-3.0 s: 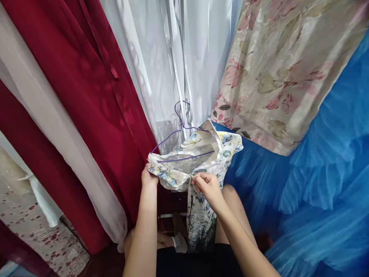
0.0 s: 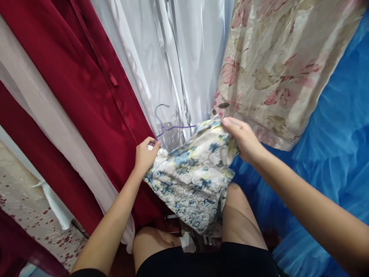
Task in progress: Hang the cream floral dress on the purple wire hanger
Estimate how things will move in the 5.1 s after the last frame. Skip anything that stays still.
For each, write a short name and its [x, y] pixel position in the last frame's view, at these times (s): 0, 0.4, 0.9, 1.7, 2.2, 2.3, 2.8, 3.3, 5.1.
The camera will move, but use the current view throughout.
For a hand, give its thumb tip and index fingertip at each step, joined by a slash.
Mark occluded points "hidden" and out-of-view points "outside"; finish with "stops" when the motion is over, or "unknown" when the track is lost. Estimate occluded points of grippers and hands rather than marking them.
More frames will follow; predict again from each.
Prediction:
cream dress with blue flowers: [193, 177] [158, 233] [206, 190] [193, 186] [193, 189] [193, 190] [201, 179] [198, 176] [212, 187]
purple wire hanger: [170, 135] [136, 189] [206, 134] [183, 144] [189, 140] stops
left hand: [159, 142]/[157, 147] [158, 146]/[162, 156] [157, 158]/[170, 160] [166, 194]/[163, 188] [170, 199]/[164, 193] [169, 204]/[155, 198] [204, 209]/[206, 208] [206, 211]/[207, 215] [172, 175]/[172, 177]
right hand: [221, 126]/[219, 134] [196, 174]/[190, 157] [260, 140]/[257, 146] [237, 181]/[235, 183] [198, 198]/[199, 209] [202, 198]/[204, 208] [204, 205]/[204, 213] [211, 189]/[210, 197] [227, 178]/[223, 181]

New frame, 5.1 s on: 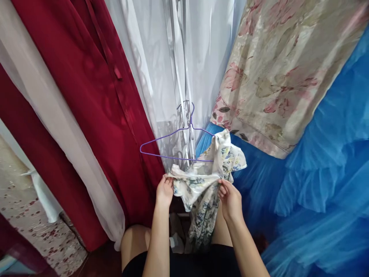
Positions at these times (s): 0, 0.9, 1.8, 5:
cream dress with blue flowers: [206, 189] [215, 238] [188, 182] hidden
left hand: [168, 174]/[168, 176] [201, 220]/[210, 231] [164, 151]/[166, 149] unknown
right hand: [222, 180]/[218, 183] [218, 228]/[209, 219] [214, 153]/[213, 155] [218, 218]/[209, 224]

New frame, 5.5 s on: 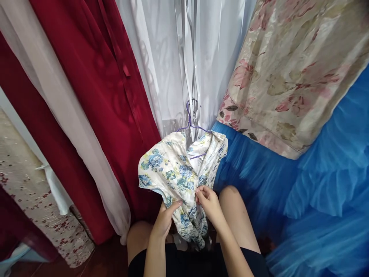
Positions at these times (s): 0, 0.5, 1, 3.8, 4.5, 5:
cream dress with blue flowers: [182, 181] [188, 183] [188, 177] [234, 213] [194, 190] [197, 169]
purple wire hanger: [191, 137] [191, 137] [191, 137] [191, 137] [191, 137] [188, 129]
left hand: [180, 200]/[176, 189] [168, 196]/[162, 192] [198, 206]/[200, 209] [197, 209]/[188, 211] [160, 179]/[156, 187] [147, 140]/[151, 137]
right hand: [194, 188]/[197, 194] [196, 202]/[201, 210] [198, 184]/[203, 192] [260, 186]/[259, 189] [213, 146]/[203, 138] [221, 139]/[211, 135]

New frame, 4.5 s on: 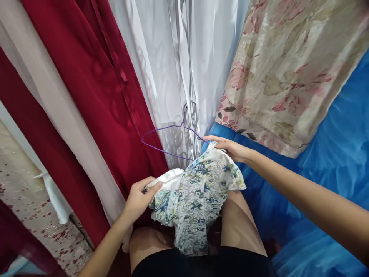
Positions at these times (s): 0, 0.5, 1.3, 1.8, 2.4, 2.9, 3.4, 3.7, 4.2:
cream dress with blue flowers: [196, 192] [198, 171] [201, 178] [143, 240] [206, 178] [198, 184] stops
purple wire hanger: [180, 138] [188, 132] [183, 129] [132, 195] [207, 126] [197, 131] [199, 138] stops
left hand: [162, 183]/[158, 191] [148, 144]/[151, 141] [166, 140]/[165, 141] [172, 147]/[183, 165] [163, 169]/[169, 168] [174, 191]/[171, 185] [193, 206]/[189, 192] [195, 207]/[190, 194] [198, 209]/[193, 197]
right hand: [214, 148]/[203, 140] [221, 140]/[211, 137] [237, 122]/[227, 125] [204, 184]/[196, 172] [258, 144]/[252, 148] [252, 135]/[244, 142] [215, 196]/[211, 208] [204, 200]/[206, 213] [205, 201]/[208, 207]

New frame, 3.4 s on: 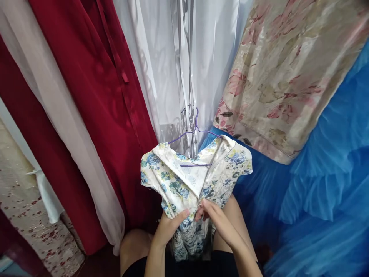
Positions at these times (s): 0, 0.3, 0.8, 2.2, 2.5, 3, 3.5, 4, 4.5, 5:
cream dress with blue flowers: [193, 186] [193, 187] [194, 186] [199, 174] [199, 176] [201, 177] [206, 172] [221, 186] [219, 209] [221, 239]
left hand: [187, 210]/[184, 196] [189, 211]/[185, 198] [191, 213]/[187, 201] [207, 216]/[208, 220] [205, 218]/[206, 219] [203, 151]/[204, 152] [146, 157]/[147, 159] [183, 184]/[184, 187] [198, 193]/[205, 196] [193, 245]/[179, 248]
right hand: [209, 200]/[205, 212] [198, 204]/[200, 218] [199, 205]/[202, 212] [209, 161]/[209, 167] [209, 147]/[209, 152] [204, 155]/[208, 161] [206, 184]/[209, 190] [241, 198]/[235, 197] [196, 216]/[194, 212] [243, 215]/[234, 209]

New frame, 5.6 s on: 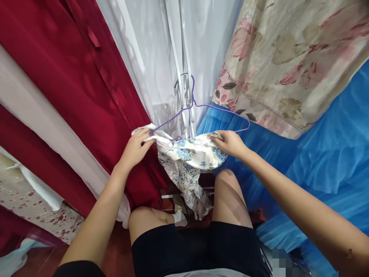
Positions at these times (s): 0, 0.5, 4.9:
cream dress with blue flowers: [186, 162] [202, 172] [193, 196]
purple wire hanger: [196, 118] [199, 118] [190, 130]
left hand: [156, 142]/[155, 142] [171, 129]/[173, 129] unknown

